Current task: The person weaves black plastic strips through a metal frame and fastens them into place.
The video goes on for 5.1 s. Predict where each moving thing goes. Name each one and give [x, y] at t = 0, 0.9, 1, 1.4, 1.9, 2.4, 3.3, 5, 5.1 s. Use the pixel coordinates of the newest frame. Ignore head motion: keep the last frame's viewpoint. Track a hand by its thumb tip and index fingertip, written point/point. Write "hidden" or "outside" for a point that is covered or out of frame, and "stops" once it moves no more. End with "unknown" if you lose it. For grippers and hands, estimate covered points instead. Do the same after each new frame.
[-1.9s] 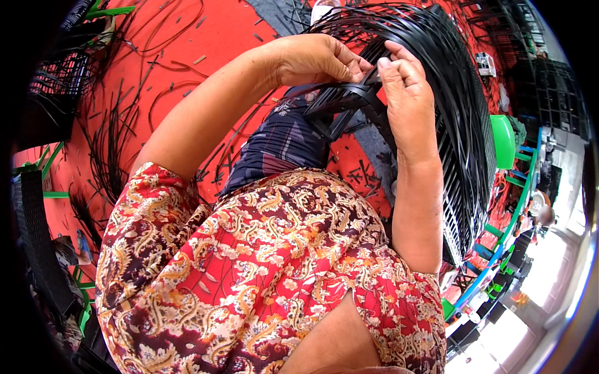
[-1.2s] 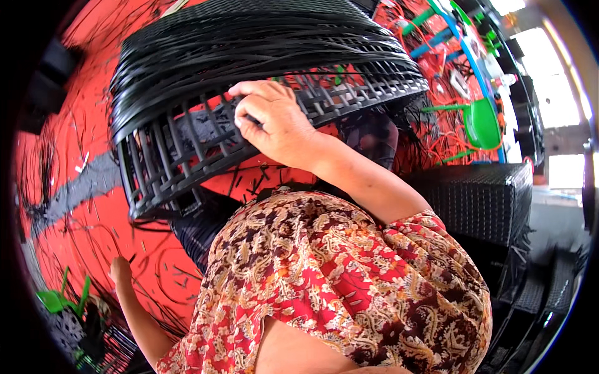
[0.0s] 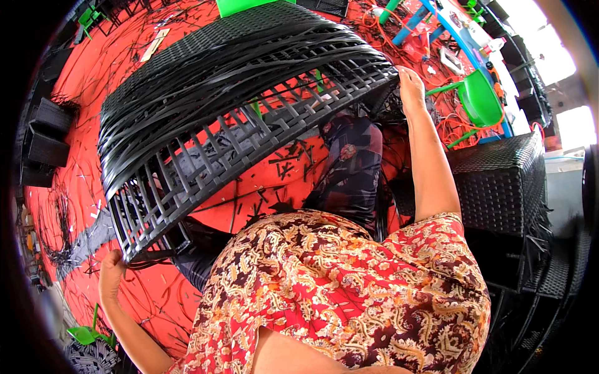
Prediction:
black partly woven furniture frame: [239, 108] [199, 128] [197, 131] [196, 130] [205, 120] [225, 110] [228, 97] stops
long black plastic strip: hidden hidden hidden hidden hidden hidden [360, 71] [363, 125] [360, 122]
left hand: [123, 261]/[125, 260] [182, 204]/[167, 206] [184, 205]/[170, 204] [192, 207]/[174, 196] [155, 236]/[141, 220] [146, 249]/[131, 236] [272, 119]/[289, 101] [265, 151]/[259, 171] [270, 144]/[263, 166]
right hand: [400, 71]/[397, 66] [284, 130]/[279, 105] [273, 149]/[268, 123] [251, 171]/[233, 146] [237, 184]/[224, 165] [240, 183]/[230, 163] [360, 76]/[363, 71] [460, 123]/[444, 107] [459, 125]/[438, 106]

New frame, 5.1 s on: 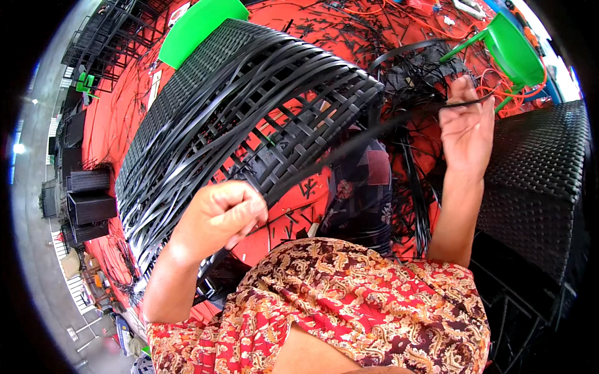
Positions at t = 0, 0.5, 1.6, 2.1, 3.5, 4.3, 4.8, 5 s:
black partly woven furniture frame: [234, 131] [234, 131] [234, 131] [234, 131] [224, 152] [219, 150] [228, 142] [228, 142]
bundle of black plastic strips: [220, 112] [220, 112] [220, 112] [203, 147] outside [370, 5] [356, 27] [350, 32]
long black plastic strip: [360, 142] [377, 170] [168, 280] [170, 281] hidden hidden hidden hidden
left hand: [264, 200]/[265, 219] [310, 206]/[307, 209] [163, 294]/[165, 303] [174, 295]/[172, 292] [178, 277]/[148, 273] [210, 271]/[211, 243] [216, 270]/[212, 237] [219, 272]/[209, 239]
right hand: [491, 102]/[461, 83] [458, 127]/[443, 119] [220, 113]/[189, 69] [182, 145]/[198, 118] unknown

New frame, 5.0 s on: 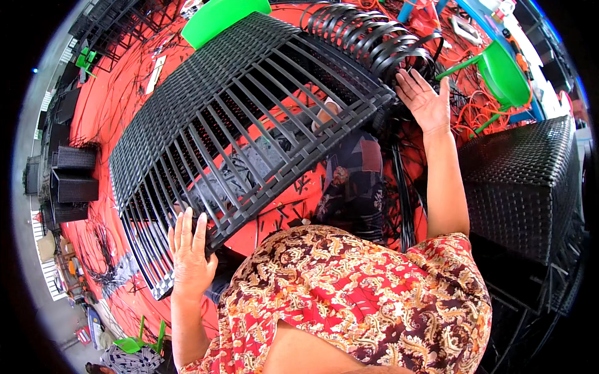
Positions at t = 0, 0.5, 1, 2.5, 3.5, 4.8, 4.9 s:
black partly woven furniture frame: [232, 129] [230, 119] [235, 134] [231, 142] [229, 115] stops
long black plastic strip: hidden hidden hidden hidden [444, 85] [393, 11] [385, 17]
long black plastic strip: hidden [303, 5] [303, 5] [271, 5] [218, 23] [186, 96] [186, 95]
left hand: [208, 254]/[204, 216] [193, 216]/[189, 197] [237, 107]/[238, 92] [263, 8]/[272, 26] [213, 41]/[215, 36] [184, 108]/[183, 116] [219, 84]/[221, 77]
right hand: [447, 78]/[410, 71] [393, 93]/[393, 82] [391, 105]/[395, 91] [426, 136]/[431, 115] [476, 89]/[468, 80] outside/[450, 3] [449, 3]/[445, 7]

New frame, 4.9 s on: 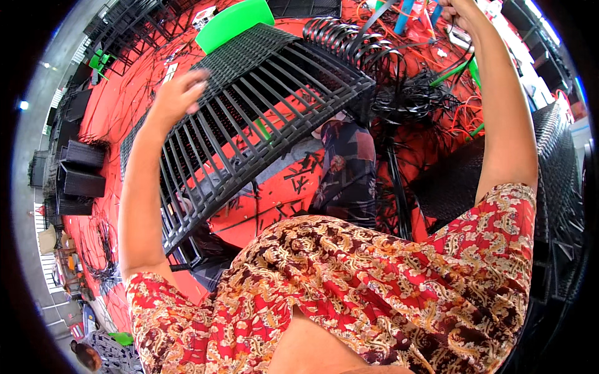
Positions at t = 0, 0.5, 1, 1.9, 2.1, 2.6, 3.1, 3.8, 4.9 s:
long black plastic strip: [384, 11] [421, 57] [394, 74] [302, 144] [297, 161] [341, 169] [349, 186] [349, 78] [330, 76]
left hand: [207, 85]/[210, 79] [310, 9]/[309, 13] [273, 35]/[282, 29] [347, 139]/[360, 143] [381, 189]/[381, 182] [309, 155]/[334, 155] [350, 193]/[348, 190] [333, 88]/[330, 94] [328, 79]/[327, 76]
right hand: outside [458, 14]/[459, 24] unknown

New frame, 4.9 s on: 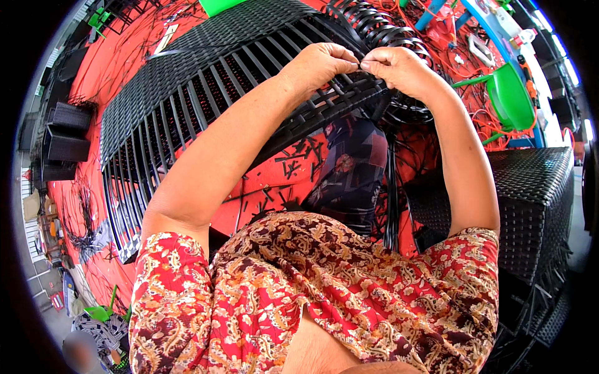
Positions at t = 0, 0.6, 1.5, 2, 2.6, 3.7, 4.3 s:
long black plastic strip: [360, 67] [351, 77] [330, 78] [330, 81] [310, 92] [283, 89] [295, 97]
left hand: [357, 69]/[356, 66] [335, 75]/[333, 69] [322, 80]/[318, 79] [323, 85]/[316, 60] [303, 101]/[302, 94] [282, 106]/[285, 103] [286, 107]/[284, 102]
right hand: [364, 66]/[368, 70] [361, 72]/[373, 74] [336, 74]/[344, 79] [333, 78]/[336, 77] [312, 89]/[323, 86] [286, 92]/[286, 90] [304, 87]/[302, 84]

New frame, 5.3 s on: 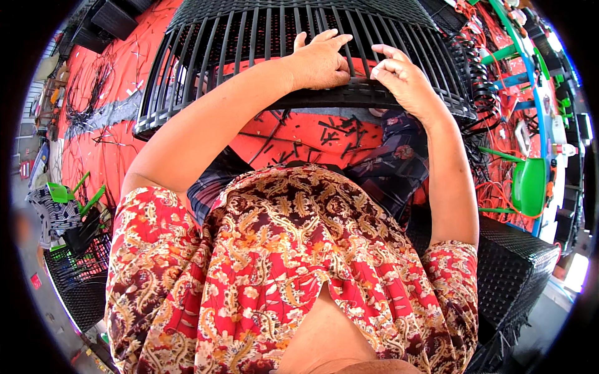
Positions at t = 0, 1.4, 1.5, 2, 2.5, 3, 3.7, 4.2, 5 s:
long black plastic strip: [363, 79] [345, 78] [343, 77] [322, 59] [323, 69] [294, 63] [279, 59] [278, 70] [256, 69]
left hand: [342, 78]/[341, 75] [329, 74]/[328, 70] [330, 74]/[329, 71] [320, 61]/[316, 66] [313, 72]/[314, 66] [269, 55]/[269, 52] [273, 64]/[272, 66] [267, 75]/[268, 72] [236, 71]/[238, 68]
right hand: [374, 74]/[381, 79] [352, 70]/[358, 77] [350, 72]/[358, 78] [326, 59]/[329, 61] [325, 68]/[332, 67] [308, 62]/[316, 65] [281, 61]/[286, 58] [281, 68]/[291, 66] [259, 62]/[273, 66]

